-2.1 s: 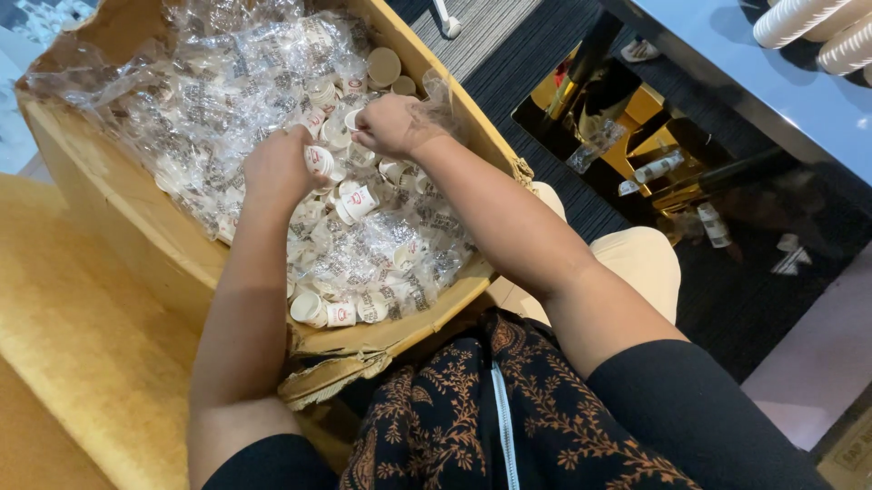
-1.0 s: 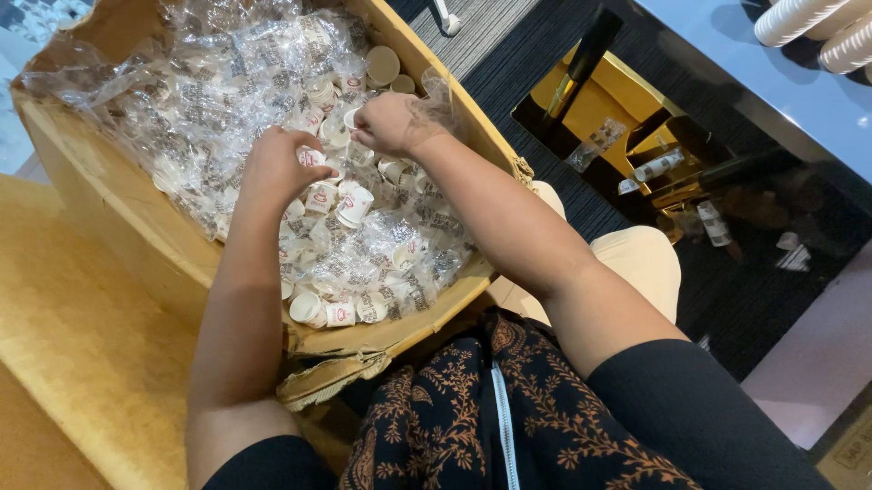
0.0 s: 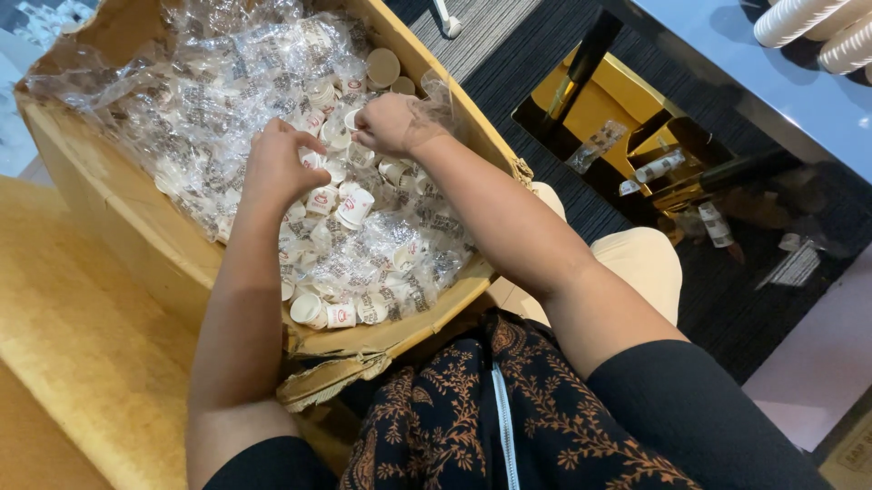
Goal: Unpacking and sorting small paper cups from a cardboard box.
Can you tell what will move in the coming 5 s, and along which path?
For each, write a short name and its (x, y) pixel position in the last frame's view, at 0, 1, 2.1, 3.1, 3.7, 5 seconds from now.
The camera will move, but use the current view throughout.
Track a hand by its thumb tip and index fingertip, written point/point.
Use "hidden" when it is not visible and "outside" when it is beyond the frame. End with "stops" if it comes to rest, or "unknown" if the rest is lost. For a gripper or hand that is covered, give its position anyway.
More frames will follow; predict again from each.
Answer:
stack of small white paper cups: (312, 161) (307, 154) (304, 150) (291, 135) (314, 142) (302, 131)
small white paper cup: (356, 121) (354, 113) (351, 94) (300, 104) hidden hidden
left hand: (320, 178)/(319, 154) (323, 166)/(311, 142) (316, 172)/(300, 136) (316, 133)/(276, 77) (337, 138)/(312, 123) (332, 129)/(302, 109)
right hand: (354, 140)/(367, 136) (351, 132)/(366, 130) (342, 112)/(363, 114) (322, 91)/(325, 100) (345, 131)/(346, 131) (392, 179)/(375, 136)

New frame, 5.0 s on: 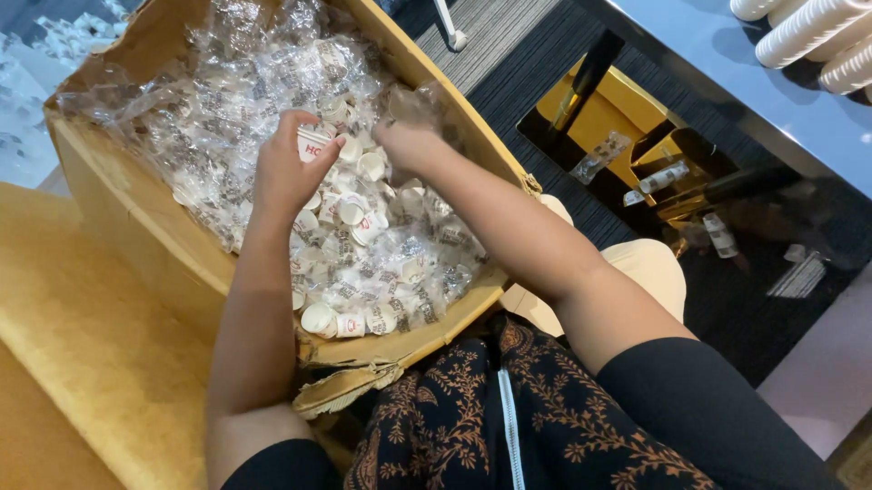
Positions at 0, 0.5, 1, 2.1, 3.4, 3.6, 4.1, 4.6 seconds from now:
stack of small white paper cups: (312, 144) (317, 148) (321, 148) (310, 145) (328, 153) (345, 160) (331, 149) (332, 154)
left hand: (341, 142)/(312, 123) (344, 148)/(313, 122) (346, 156)/(318, 126) (341, 137)/(310, 123) (356, 166)/(333, 121) (371, 169)/(352, 121) (356, 156)/(336, 127) (358, 160)/(339, 131)
right hand: (398, 189)/(382, 147) (380, 133)/(367, 101) (402, 147)/(381, 112) (412, 196)/(399, 183) (377, 121)/(368, 114) (357, 143)/(354, 135) (422, 203)/(413, 186) (389, 216)/(379, 196)

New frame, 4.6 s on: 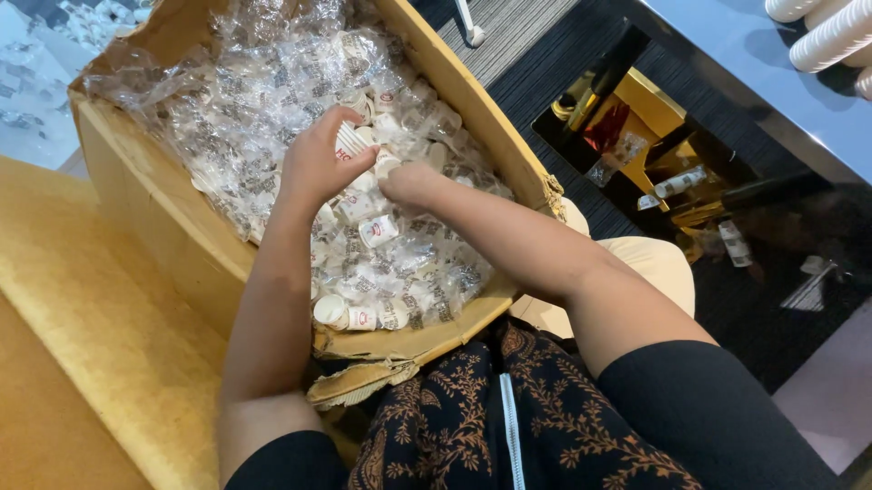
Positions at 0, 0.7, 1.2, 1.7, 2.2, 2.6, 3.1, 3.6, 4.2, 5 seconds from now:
left hand: (374, 152)/(356, 122) (372, 158)/(358, 107) (373, 134)/(349, 116) (376, 133)/(356, 118) (367, 134)/(341, 115) (369, 136)/(340, 110) (366, 149)/(345, 124) (377, 144)/(357, 127) (368, 141)/(331, 85) (374, 136)/(348, 125)
right hand: (401, 209)/(391, 189) (349, 131)/(357, 154) (430, 183)/(427, 179) (436, 169)/(432, 163) (422, 162)/(415, 135) (401, 169)/(392, 129) (350, 116)/(336, 97) (423, 168)/(418, 156) (360, 106)/(369, 121) (430, 228)/(421, 212)

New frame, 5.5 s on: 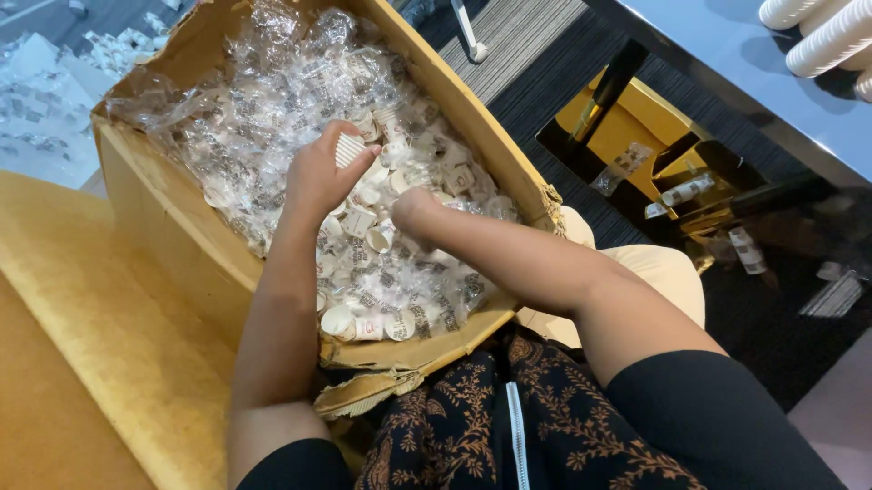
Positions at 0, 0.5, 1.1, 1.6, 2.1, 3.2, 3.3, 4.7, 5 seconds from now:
stack of small white paper cups: (349, 151) (344, 151) (347, 156) (351, 148) (355, 147) (383, 171) (381, 171) (354, 149) (359, 153)
small white paper cup: hidden (392, 166) (382, 160) (365, 124) hidden hidden hidden hidden hidden
left hand: (377, 149)/(352, 133) (376, 152)/(350, 137) (378, 164)/(358, 136) (382, 158)/(351, 116) (386, 158)/(357, 112) (405, 186)/(397, 153) (403, 186)/(394, 153) (380, 152)/(337, 93) (389, 165)/(366, 117)
right hand: (435, 245)/(423, 222) (401, 193)/(383, 149) (400, 168)/(373, 134) (372, 134)/(371, 88) (364, 145)/(357, 96) (443, 223)/(440, 213) (442, 221)/(439, 213) (381, 86)/(387, 98) (366, 127)/(382, 150)

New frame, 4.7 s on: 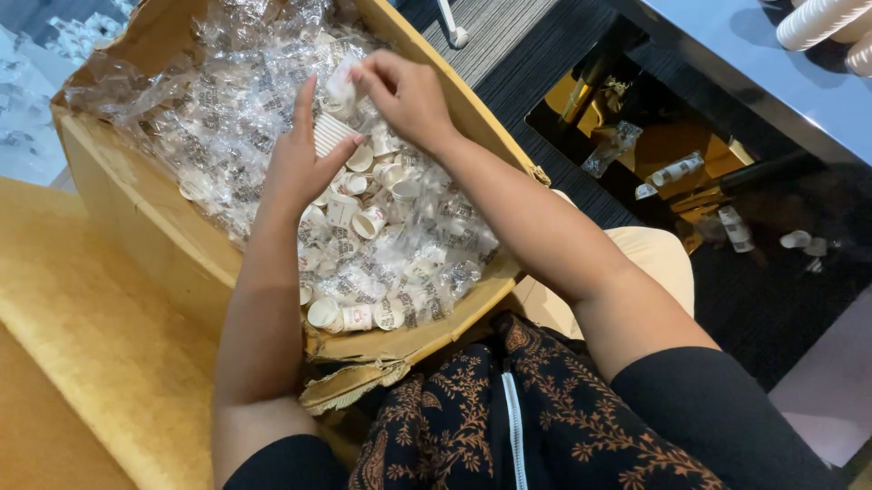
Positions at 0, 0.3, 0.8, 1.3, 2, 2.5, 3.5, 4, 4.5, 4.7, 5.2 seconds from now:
stack of small white paper cups: (332, 136) (339, 141) (345, 136) (325, 129) (334, 129) (338, 135) (344, 125) (342, 129) (345, 127) stops
left hand: (360, 139)/(313, 78) (370, 153)/(345, 103) (374, 137)/(350, 108) (356, 133)/(329, 94) (360, 136)/(334, 100) (363, 139)/(339, 100) (368, 132)/(343, 90) (366, 135)/(341, 93) (369, 137)/(341, 94) (371, 136)/(345, 91) (369, 136)/(330, 75)
right hand: (358, 70)/(366, 83) (344, 113)/(362, 137) (394, 182)/(398, 181) (360, 140)/(383, 130) (365, 139)/(366, 142) (391, 142)/(373, 126) (425, 177)/(424, 165) (427, 188)/(415, 162) (426, 192)/(418, 169) (377, 197)/(369, 165) (364, 84)/(372, 102)

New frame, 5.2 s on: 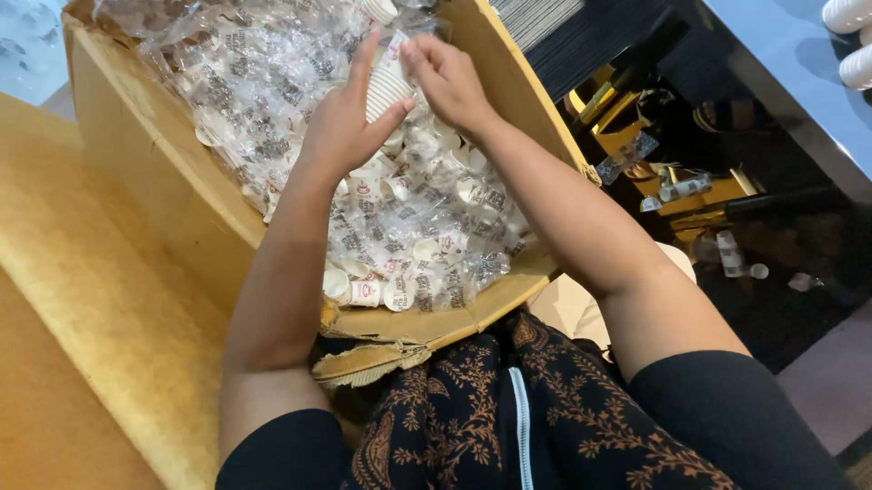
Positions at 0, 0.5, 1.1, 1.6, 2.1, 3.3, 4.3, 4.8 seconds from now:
stack of small white paper cups: (386, 91) (371, 88) (362, 74) (352, 67) (356, 71) (378, 109) (379, 94) (372, 106)
left hand: (404, 107)/(373, 35) (393, 91)/(368, 42) (390, 84)/(360, 22) (375, 77)/(342, 22) (380, 79)/(348, 25) (403, 123)/(390, 46) (400, 117)/(378, 37) (391, 127)/(380, 59)
right hand: (406, 51)/(409, 71) (403, 79)/(387, 60) (420, 22)/(424, 14) (379, 67)/(371, 32) (414, 140)/(418, 133) (395, 61)/(390, 76) (404, 34)/(400, 57) (392, 69)/(378, 81)

